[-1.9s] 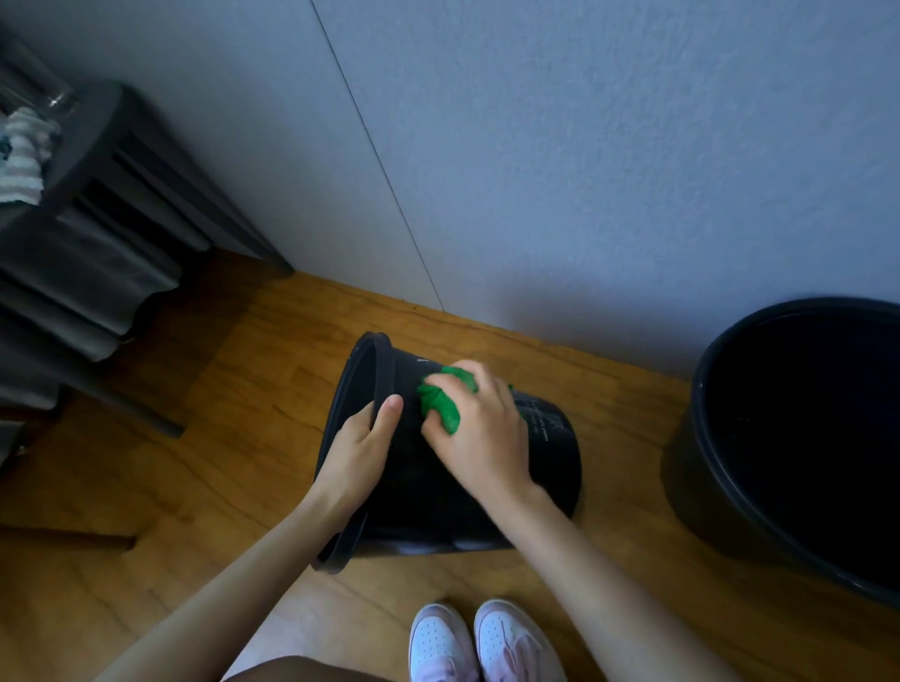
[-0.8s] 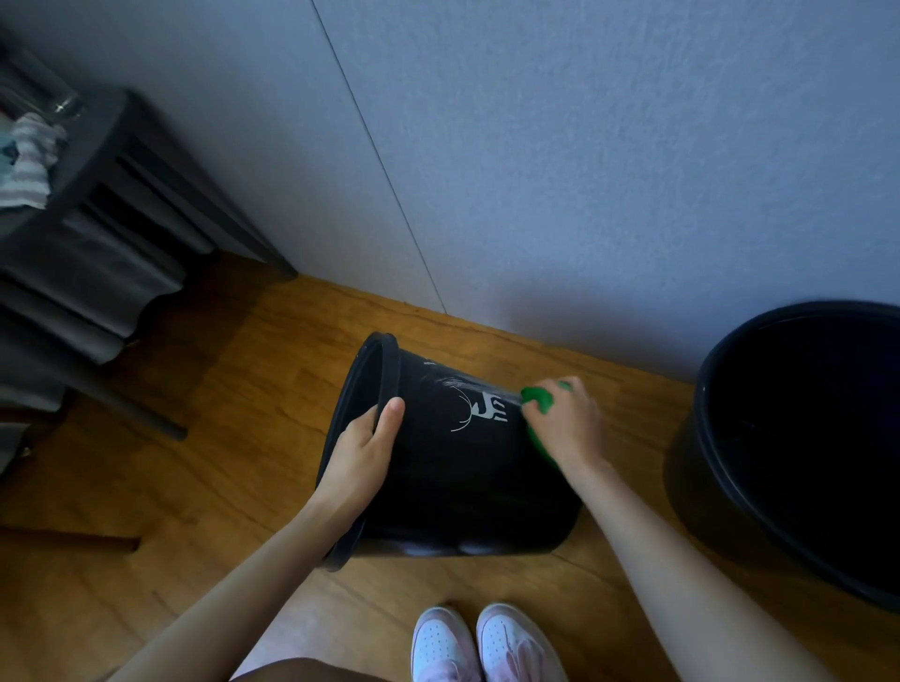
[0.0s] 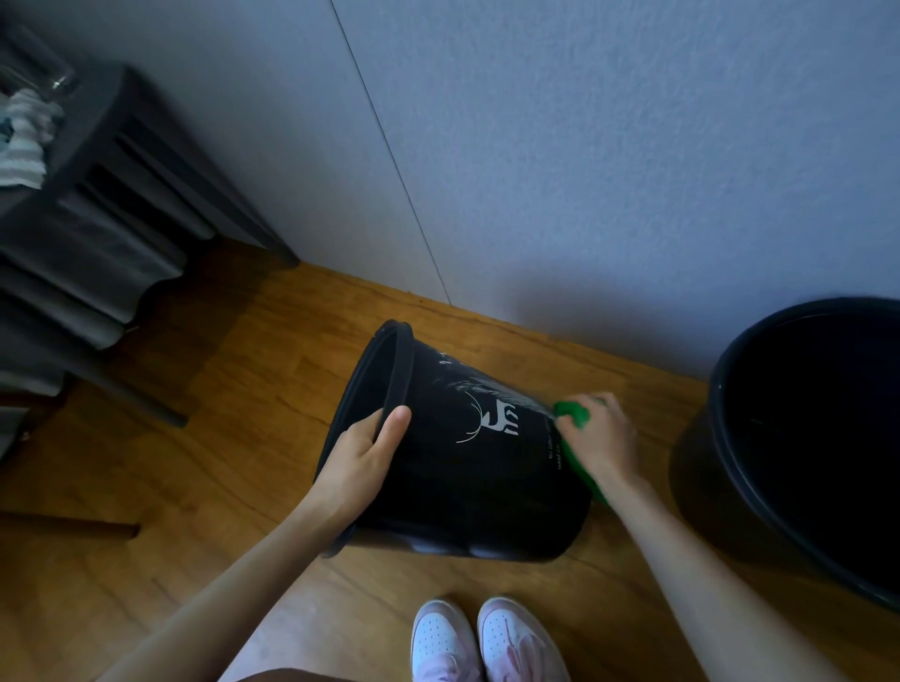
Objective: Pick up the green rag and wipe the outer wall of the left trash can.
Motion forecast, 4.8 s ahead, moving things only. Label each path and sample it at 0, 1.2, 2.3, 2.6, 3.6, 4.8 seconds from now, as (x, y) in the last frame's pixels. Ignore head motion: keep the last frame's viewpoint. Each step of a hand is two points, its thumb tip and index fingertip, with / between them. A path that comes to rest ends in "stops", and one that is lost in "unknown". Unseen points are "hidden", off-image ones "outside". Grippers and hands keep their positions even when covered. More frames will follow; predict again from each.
black trash can with deer print: (450, 453) (441, 468) (426, 455) (426, 453) (435, 454) (442, 461)
green rag: (574, 436) (594, 451) (462, 406) (522, 413) (533, 428) (522, 400)
left hand: (403, 399)/(422, 432) (414, 402)/(425, 396) (419, 386)/(441, 409) (409, 391)/(437, 402) (410, 407)/(434, 412) (387, 420)/(410, 418)
right hand: (561, 415)/(561, 399) (578, 430)/(604, 387) (440, 386)/(453, 367) (509, 377)/(531, 374) (527, 426)/(542, 379) (517, 400)/(523, 366)

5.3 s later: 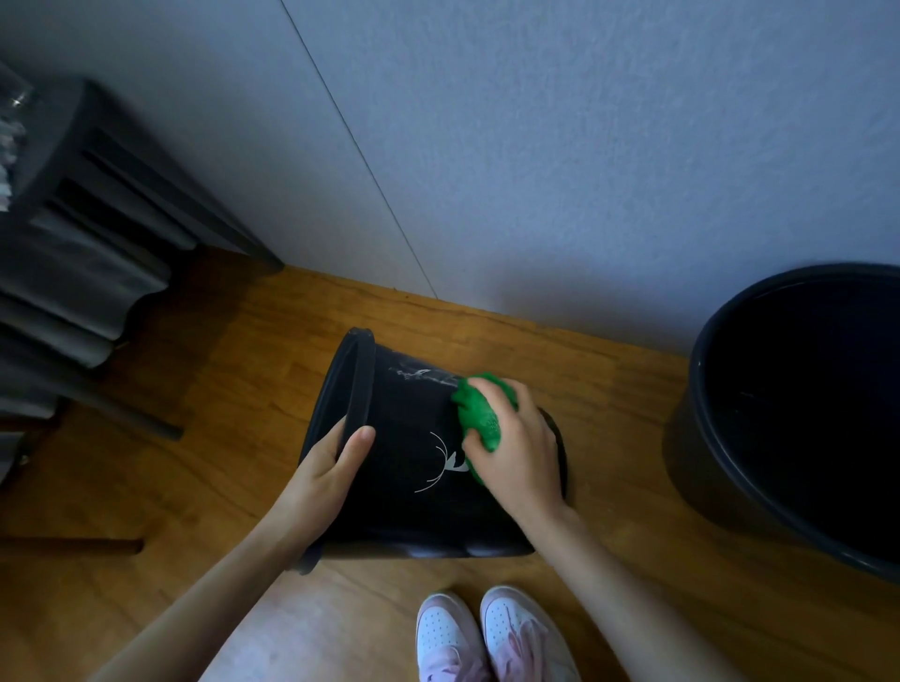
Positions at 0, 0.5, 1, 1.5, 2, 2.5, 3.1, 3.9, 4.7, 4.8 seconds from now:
black trash can with deer print: (425, 456) (416, 458) (413, 448) (417, 445) (413, 444) (419, 450) (416, 450) (412, 456) (408, 473) (411, 470)
green rag: (480, 411) (551, 423) (533, 423) (418, 413) (512, 415) (486, 392) (461, 398) (459, 401) (549, 434) (541, 426)
left hand: (371, 425)/(396, 420) (373, 444)/(387, 399) (380, 383)/(401, 391) (391, 394)/(417, 413) (396, 403)/(427, 401) (376, 401)/(409, 408) (382, 406)/(413, 414) (358, 406)/(385, 414) (351, 379)/(384, 403) (358, 384)/(390, 411)
right hand: (473, 432)/(473, 381) (543, 429)/(546, 387) (525, 430)/(528, 383) (395, 420)/(397, 379) (501, 393)/(513, 367) (470, 400)/(482, 353) (446, 415)/(449, 360) (445, 414)/(444, 362) (535, 441)/(537, 399) (526, 433)/(528, 387)

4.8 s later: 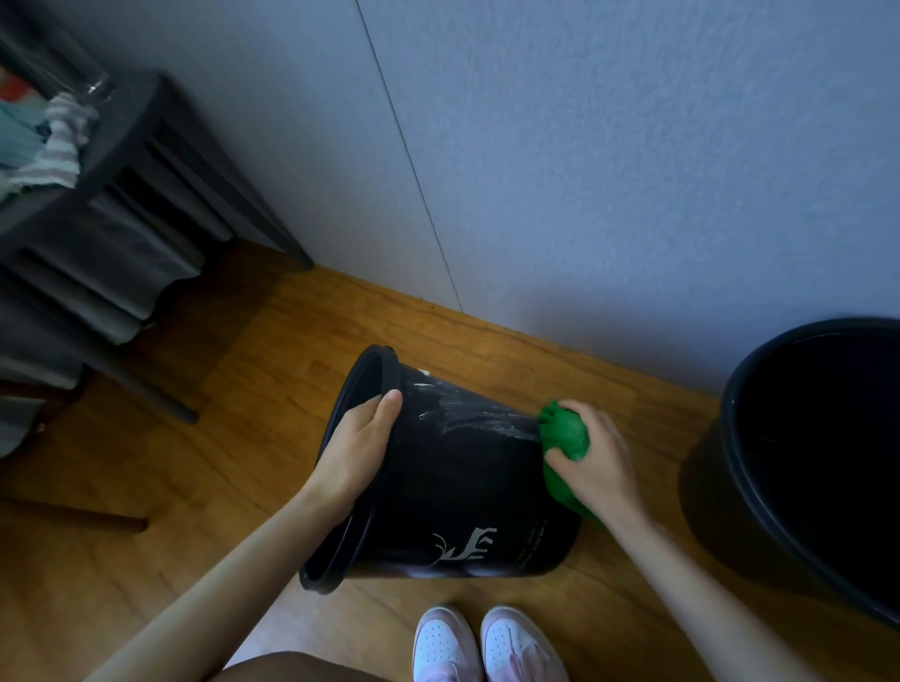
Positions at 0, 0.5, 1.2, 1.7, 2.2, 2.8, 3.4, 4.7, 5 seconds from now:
black trash can with deer print: (439, 475) (452, 474) (451, 468) (454, 470) (457, 472) (450, 474) (451, 472) (444, 465) (443, 460)
green rag: (564, 447) (430, 430) (513, 422) (532, 408) (465, 410) (543, 460) (592, 478) (470, 458) (457, 448)
left hand: (397, 386)/(423, 415) (409, 386)/(437, 425) (418, 394)/(424, 441) (418, 394)/(422, 437) (412, 393)/(406, 440) (414, 398)/(419, 439) (418, 400)/(422, 441) (425, 408)/(436, 398) (433, 398)/(439, 400)
right hand: (549, 453)/(554, 407) (408, 451)/(429, 389) (490, 430)/(523, 378) (519, 402)/(542, 374) (445, 439)/(454, 375) (523, 473)/(532, 419) (575, 481)/(580, 439) (461, 488)/(455, 424) (447, 480)/(432, 424)

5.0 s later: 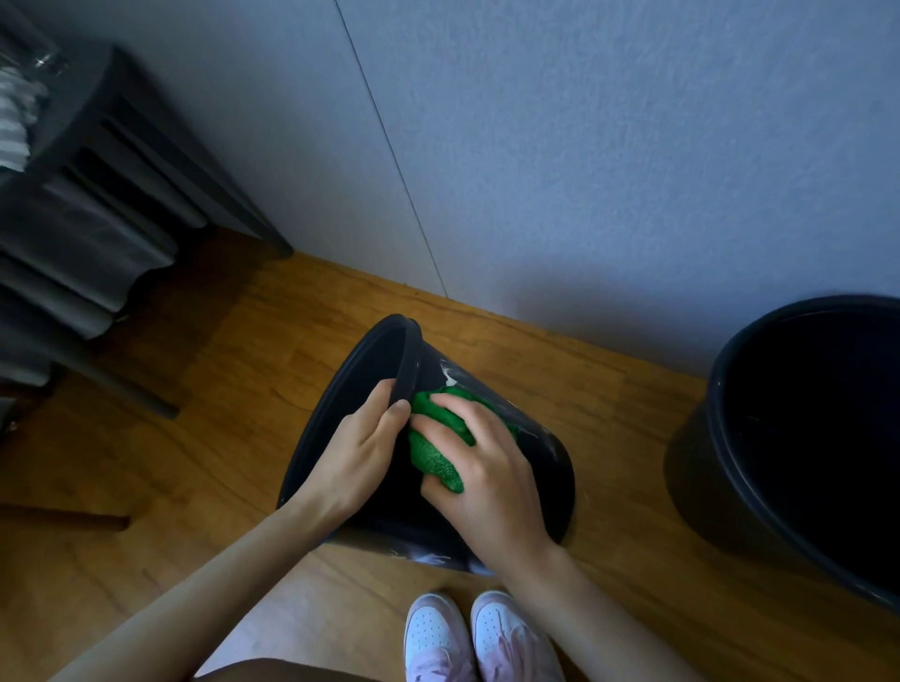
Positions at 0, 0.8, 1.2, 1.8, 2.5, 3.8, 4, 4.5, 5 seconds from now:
black trash can with deer print: (425, 453) (428, 459) (432, 458) (430, 458) (426, 458) (420, 460) (420, 463) (418, 465) (419, 472)
green rag: (440, 439) (517, 418) (462, 374) (476, 401) (522, 432) (543, 428) (541, 421) (559, 411) (553, 409)
left hand: (414, 388)/(419, 391) (416, 401)/(433, 373) (406, 413)/(425, 403) (399, 412)/(416, 400) (385, 411)/(400, 377) (394, 418)/(409, 412) (376, 421)/(389, 408) (381, 427)/(394, 416) (407, 409)/(417, 395)
right hand: (431, 471)/(414, 415) (503, 415)/(503, 379) (452, 372)/(454, 337) (464, 412)/(469, 365) (509, 430)/(511, 394) (540, 380)/(535, 382) (560, 403)/(536, 380) (561, 382)/(556, 385) (557, 380)/(546, 383)

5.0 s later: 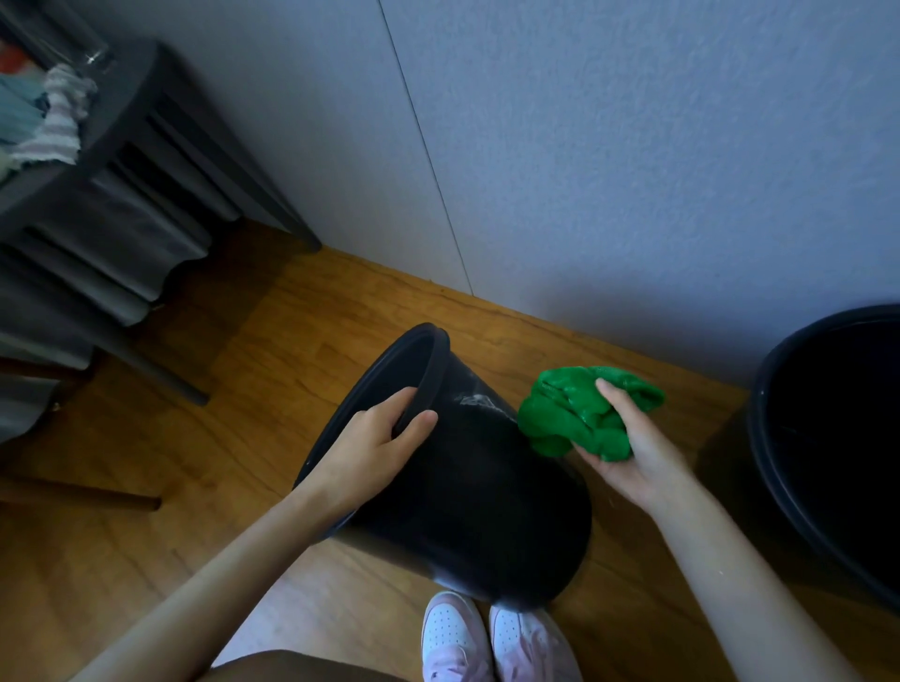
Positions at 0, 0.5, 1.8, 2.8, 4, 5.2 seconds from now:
black trash can with deer print: (447, 470) (446, 471) (459, 431) (449, 438) (463, 434) (458, 441)
green rag: (582, 412) (602, 398) (588, 369) (463, 400) (608, 425) (482, 357)
left hand: (437, 407)/(447, 392) (436, 405)/(445, 393) (439, 410)/(457, 398) (438, 375)/(441, 393) (448, 379)/(472, 372) (455, 400)/(465, 394)
right hand: (588, 382)/(576, 385) (651, 350)/(597, 358) (548, 374)/(607, 323) (429, 417)/(456, 370) (590, 437)/(617, 412) (458, 374)/(484, 323)

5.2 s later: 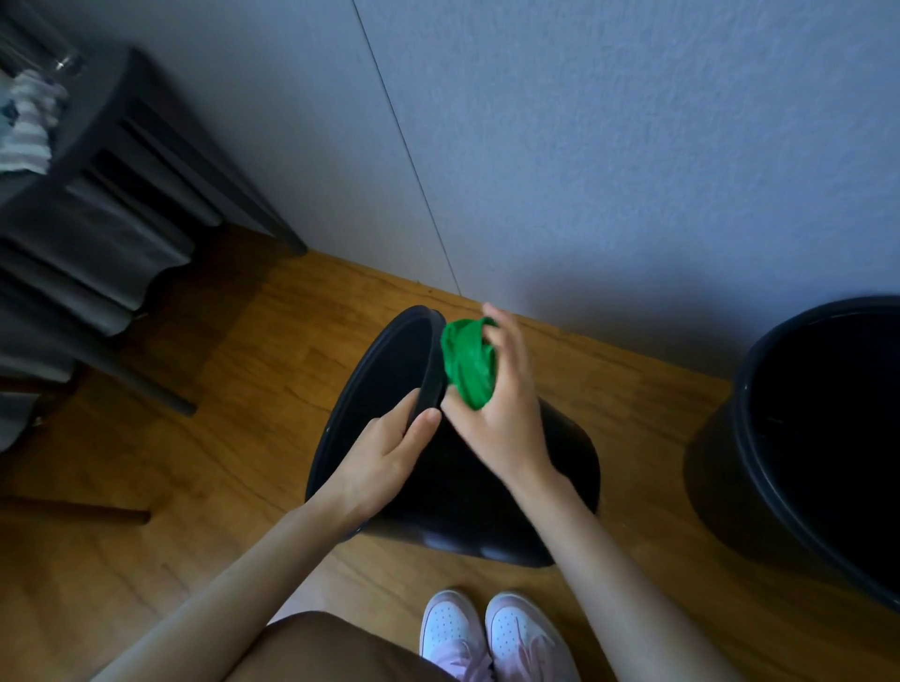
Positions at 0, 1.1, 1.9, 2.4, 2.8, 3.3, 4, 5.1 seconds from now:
black trash can with deer print: (447, 447) (456, 448) (457, 449) (443, 474) (457, 452) (455, 453) (454, 446) (505, 342)
green rag: (468, 361) (591, 417) (569, 404) (557, 443) (517, 447) (471, 378) (498, 443) (634, 493)
left hand: (442, 406)/(453, 399) (435, 411)/(456, 402) (453, 414)/(462, 398) (447, 397)/(456, 387) (439, 400)/(462, 381) (413, 387)/(439, 403) (421, 382)/(444, 399) (569, 405)/(590, 362)
right hand: (445, 379)/(469, 327) (574, 429)/(606, 400) (548, 421)/(580, 384) (538, 465)/(564, 422) (493, 483)/(520, 434) (452, 399)/(469, 348) (476, 490)/(480, 449) (635, 467)/(648, 430)

